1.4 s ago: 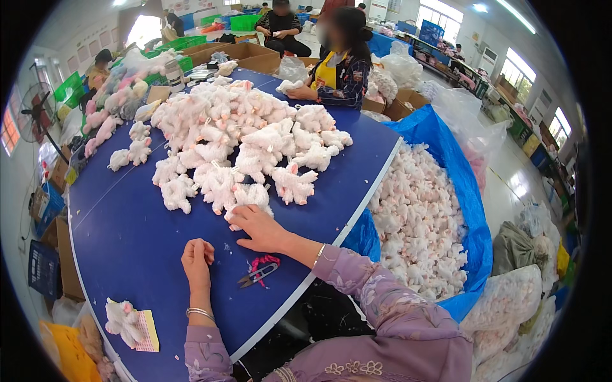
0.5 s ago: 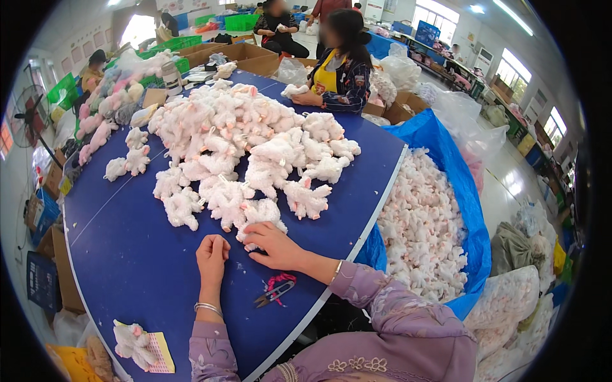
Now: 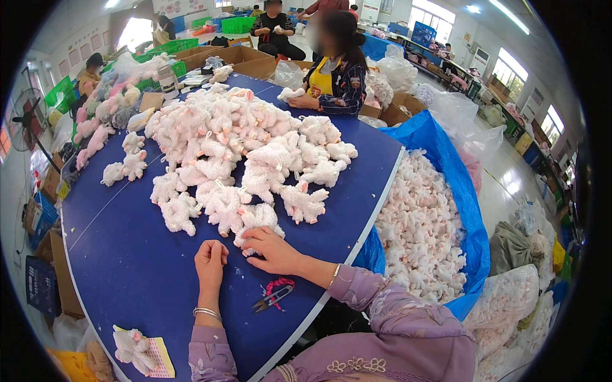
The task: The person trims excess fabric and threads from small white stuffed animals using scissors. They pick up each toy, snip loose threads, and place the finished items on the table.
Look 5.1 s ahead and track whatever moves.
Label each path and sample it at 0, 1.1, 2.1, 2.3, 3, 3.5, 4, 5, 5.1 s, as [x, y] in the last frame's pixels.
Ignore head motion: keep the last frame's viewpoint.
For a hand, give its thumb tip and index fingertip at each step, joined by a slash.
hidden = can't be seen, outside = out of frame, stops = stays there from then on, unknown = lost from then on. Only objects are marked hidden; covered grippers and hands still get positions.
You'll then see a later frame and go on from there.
white plush lamb: [258, 222] [258, 222] [258, 222] [258, 222] [258, 222] [258, 222] [258, 222] [196, 144] [181, 161]
left hand: [217, 242]/[223, 249] [220, 242]/[225, 249] [217, 239]/[225, 250] [215, 233]/[222, 237] [198, 231]/[205, 248] [173, 197]/[197, 186] [127, 177]/[157, 157] [188, 153]/[178, 142] [176, 165]/[170, 158]

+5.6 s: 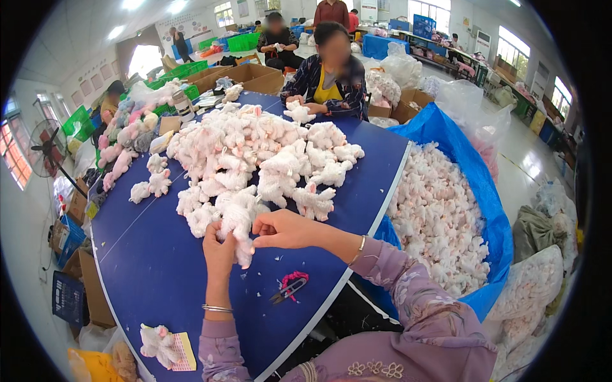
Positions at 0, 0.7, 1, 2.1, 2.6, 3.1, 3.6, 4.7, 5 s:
white plush lamb: [236, 227] [239, 248] [235, 249] [248, 269] [256, 268] [232, 280] [229, 280] [223, 301] [225, 295]
thread snips with pink cord: [290, 288] [290, 288] [290, 288] [290, 288] [290, 288] [290, 288] [290, 288] [284, 276] [277, 286]
left hand: [230, 232]/[227, 226] [215, 258]/[216, 255] [210, 265]/[208, 262] [239, 272]/[236, 267] [255, 267]/[253, 260] [227, 263]/[236, 258] [231, 266]/[232, 259] [226, 266]/[229, 266] [231, 267]/[231, 268]
right hand: [257, 245]/[258, 237] [237, 234]/[240, 239] [235, 240]/[233, 242] [235, 252]/[242, 257] [245, 228]/[244, 235] [242, 240]/[241, 240] [240, 263]/[235, 254] [279, 273]/[284, 268] [260, 271]/[268, 272]

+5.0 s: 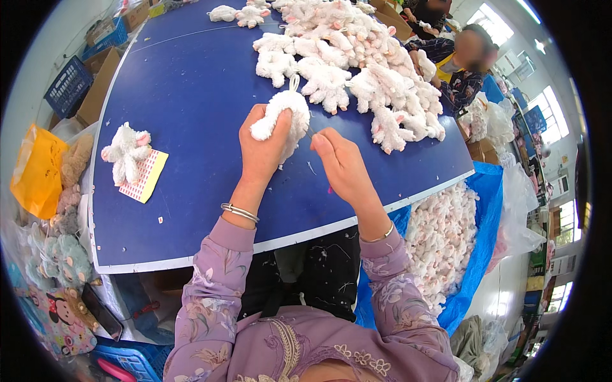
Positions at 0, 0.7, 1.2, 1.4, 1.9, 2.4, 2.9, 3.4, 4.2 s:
white plush lamb: [286, 117] [288, 120] [289, 122] [276, 123] [263, 121] [292, 99] [292, 111] [275, 114] [293, 107]
thread snips with pink cord: [327, 164] [322, 140] [341, 137] [321, 162] [329, 166] stops
right hand: [318, 137]/[318, 148] [319, 125]/[324, 143] [342, 106]/[329, 124] [308, 141]/[316, 138] [314, 103]/[316, 109] [277, 141]/[288, 105] [304, 100]/[300, 102] [305, 98]/[298, 103] [310, 105]/[301, 104]

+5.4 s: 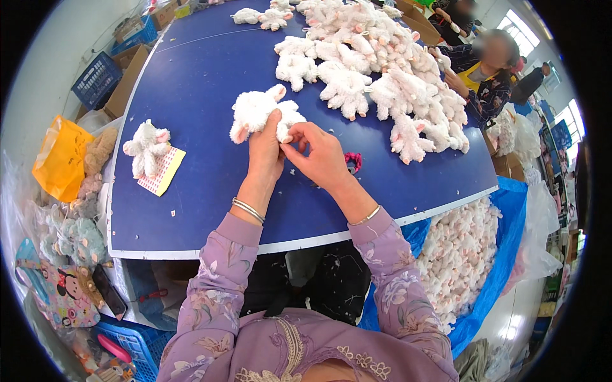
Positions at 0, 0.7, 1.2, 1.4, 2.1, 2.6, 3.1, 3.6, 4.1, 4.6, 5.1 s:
white plush lamb: [263, 114] [261, 114] [291, 114] [435, 82] hidden hidden hidden hidden hidden hidden hidden
white plush lamb: [344, 89] [344, 89] [344, 89] [344, 89] [294, 101] [264, 114] [265, 118] [253, 119] [266, 117] [263, 117] [291, 120]
left hand: [277, 111]/[282, 107] [276, 110]/[276, 107] [289, 116]/[304, 126] [289, 115]/[307, 129] [303, 119]/[298, 110] [275, 113]/[273, 105] [283, 115]/[280, 114] [262, 111]/[259, 107] [273, 111]/[274, 109] [272, 112]/[269, 108] [299, 129]/[299, 116]
right hand: [287, 147]/[292, 133] [293, 144]/[302, 143] [318, 120]/[314, 119] [447, 109]/[425, 86] [317, 117]/[316, 103] [289, 135]/[294, 126] [292, 129]/[294, 126] [287, 142]/[290, 142] [298, 128]/[304, 121] [295, 133]/[299, 133] [310, 125]/[315, 115]

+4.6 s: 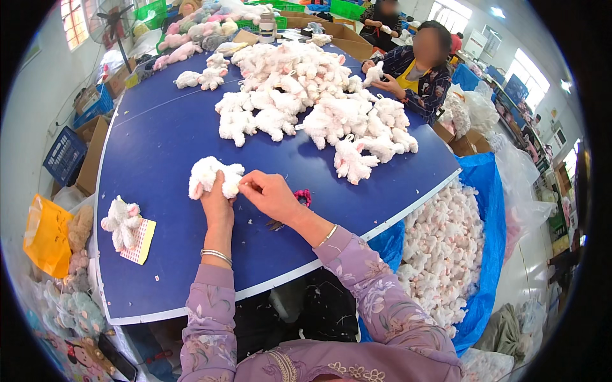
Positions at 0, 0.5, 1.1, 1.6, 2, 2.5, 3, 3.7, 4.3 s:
white plush lamb: [214, 178] [240, 174] [244, 170] [482, 87] hidden hidden hidden hidden hidden
white plush lamb: [354, 161] [354, 161] [354, 161] [354, 161] [322, 161] [278, 133] [275, 150] [283, 151] [282, 151]
left hand: [221, 171]/[218, 167] [248, 181]/[246, 169] [223, 169]/[236, 160] [230, 168]/[253, 169] [277, 185]/[278, 183] [261, 150]/[253, 146] [265, 149]/[264, 148] [263, 149]/[267, 155] [282, 162]/[280, 148]
right hand: [243, 186]/[247, 185] [255, 175]/[259, 164] [260, 171]/[265, 163] [421, 138]/[411, 123] [331, 166]/[332, 162] [279, 151]/[279, 144] [283, 146]/[282, 146] [301, 139]/[300, 144] [296, 138]/[293, 140]

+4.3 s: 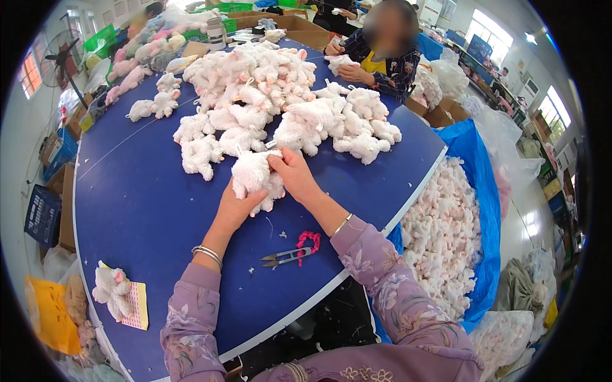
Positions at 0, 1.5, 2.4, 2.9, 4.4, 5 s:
white plush lamb: [256, 177] [230, 167] [233, 168] [225, 167] hidden hidden
white plush lamb: [242, 140] hidden hidden hidden [239, 140] [253, 167]
left hand: [258, 188]/[253, 171] [232, 168]/[242, 170] [232, 170]/[232, 166] [229, 168]/[229, 165] [242, 171]/[239, 175] [248, 175]/[247, 167]
right hand: [268, 157]/[265, 159] [254, 180]/[255, 168] [266, 190]/[272, 181] [246, 193]/[248, 183] [252, 146]/[252, 143] [275, 147]/[267, 153]

